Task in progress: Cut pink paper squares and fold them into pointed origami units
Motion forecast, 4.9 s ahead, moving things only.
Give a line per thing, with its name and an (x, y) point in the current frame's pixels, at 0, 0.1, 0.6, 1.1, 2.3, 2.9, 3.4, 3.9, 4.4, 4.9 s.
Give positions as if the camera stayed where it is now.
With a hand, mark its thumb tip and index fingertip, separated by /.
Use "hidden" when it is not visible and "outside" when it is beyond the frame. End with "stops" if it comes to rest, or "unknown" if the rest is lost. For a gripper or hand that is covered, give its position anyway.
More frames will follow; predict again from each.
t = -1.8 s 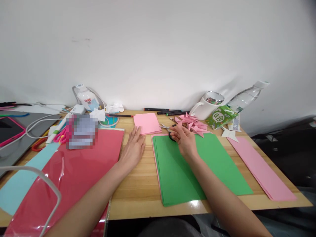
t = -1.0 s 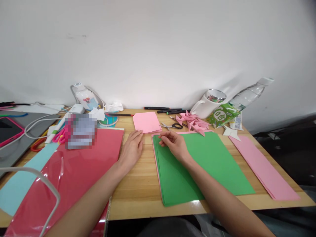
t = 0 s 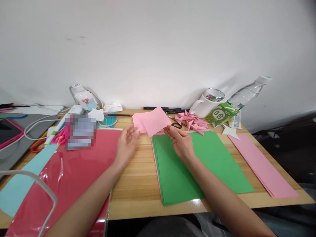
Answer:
black-handled scissors: (175, 126) (175, 126) (172, 129) (170, 130) (175, 134) (183, 128) (171, 136) (163, 144) stops
pink paper square: (156, 122) (160, 125) (152, 137) (149, 131) (150, 129) (152, 138) (136, 126) stops
left hand: (138, 131)/(135, 126) (137, 129)/(134, 126) (152, 141)/(149, 138) (147, 137)/(146, 135) (151, 140)/(149, 138) (157, 147)/(154, 156) (145, 137)/(146, 149) (139, 135)/(139, 149) (141, 137)/(140, 151) (141, 137)/(140, 152)
right hand: (171, 128)/(170, 127) (173, 127)/(174, 129) (170, 129)/(169, 127) (173, 133)/(170, 126) (163, 140)/(168, 133) (173, 132)/(174, 128) (162, 144)/(163, 137) (158, 156)/(154, 148) (157, 157)/(154, 149) (157, 158)/(155, 148)

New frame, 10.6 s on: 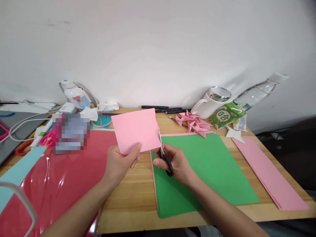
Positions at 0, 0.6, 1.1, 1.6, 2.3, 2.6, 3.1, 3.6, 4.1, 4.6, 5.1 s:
pink paper square: (137, 131) (140, 133) (140, 133) (140, 133) (141, 134) (141, 134) (141, 134) (141, 134) (143, 135) stops
left hand: (141, 145)/(135, 162) (144, 147)/(137, 164) (143, 146)/(136, 163) (143, 145)/(136, 164) (145, 147)/(137, 164) (143, 146)/(137, 165) (145, 146)/(138, 166) (144, 146)/(138, 165) (147, 148)/(138, 166) stops
right hand: (151, 162)/(154, 156) (152, 162)/(158, 156) (153, 160)/(158, 156) (153, 163)/(158, 156) (155, 160)/(158, 154) (154, 164)/(159, 155) (155, 160)/(158, 154) (155, 158)/(158, 155) (155, 160)/(158, 151) stops

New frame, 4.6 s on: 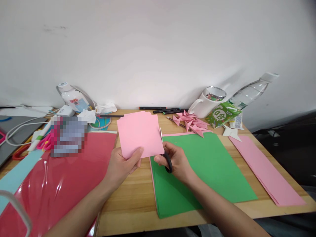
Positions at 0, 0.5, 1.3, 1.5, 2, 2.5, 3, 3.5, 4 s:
black-handled scissors: (164, 153) (166, 152) (166, 151) (166, 151) (167, 151) (167, 150) (175, 142) (180, 142) hidden
pink paper square: (141, 136) (142, 137) (142, 138) (142, 137) (142, 138) (142, 138) (140, 134) (122, 126) (126, 127)
left hand: (144, 149)/(136, 168) (145, 150)/(136, 168) (145, 150)/(136, 168) (145, 149)/(135, 168) (145, 149)/(136, 169) (145, 149)/(138, 168) (144, 146)/(138, 164) (134, 138)/(135, 147) (136, 140)/(135, 148)
right hand: (152, 160)/(156, 152) (153, 161)/(156, 151) (153, 160)/(158, 154) (154, 159)/(158, 153) (155, 160)/(158, 153) (153, 159)/(158, 154) (162, 146)/(166, 139) (186, 148)/(176, 138) (169, 137)/(166, 135)

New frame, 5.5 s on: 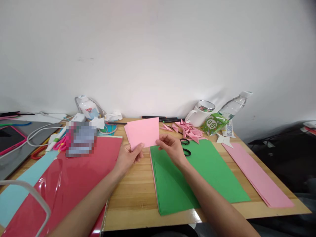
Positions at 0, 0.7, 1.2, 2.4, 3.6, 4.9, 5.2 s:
pink paper square: (144, 134) (147, 136) (153, 146) (150, 149) (152, 151) stops
left hand: (145, 144)/(142, 156) (144, 143)/(145, 142) (147, 152)/(149, 145) (148, 148)/(148, 140) (151, 150)/(149, 147) stops
right hand: (156, 141)/(158, 139) (178, 131)/(173, 125) (169, 143)/(163, 143) (158, 159)/(158, 160) (157, 156)/(161, 155) (159, 152)/(162, 152) (159, 152)/(162, 152)

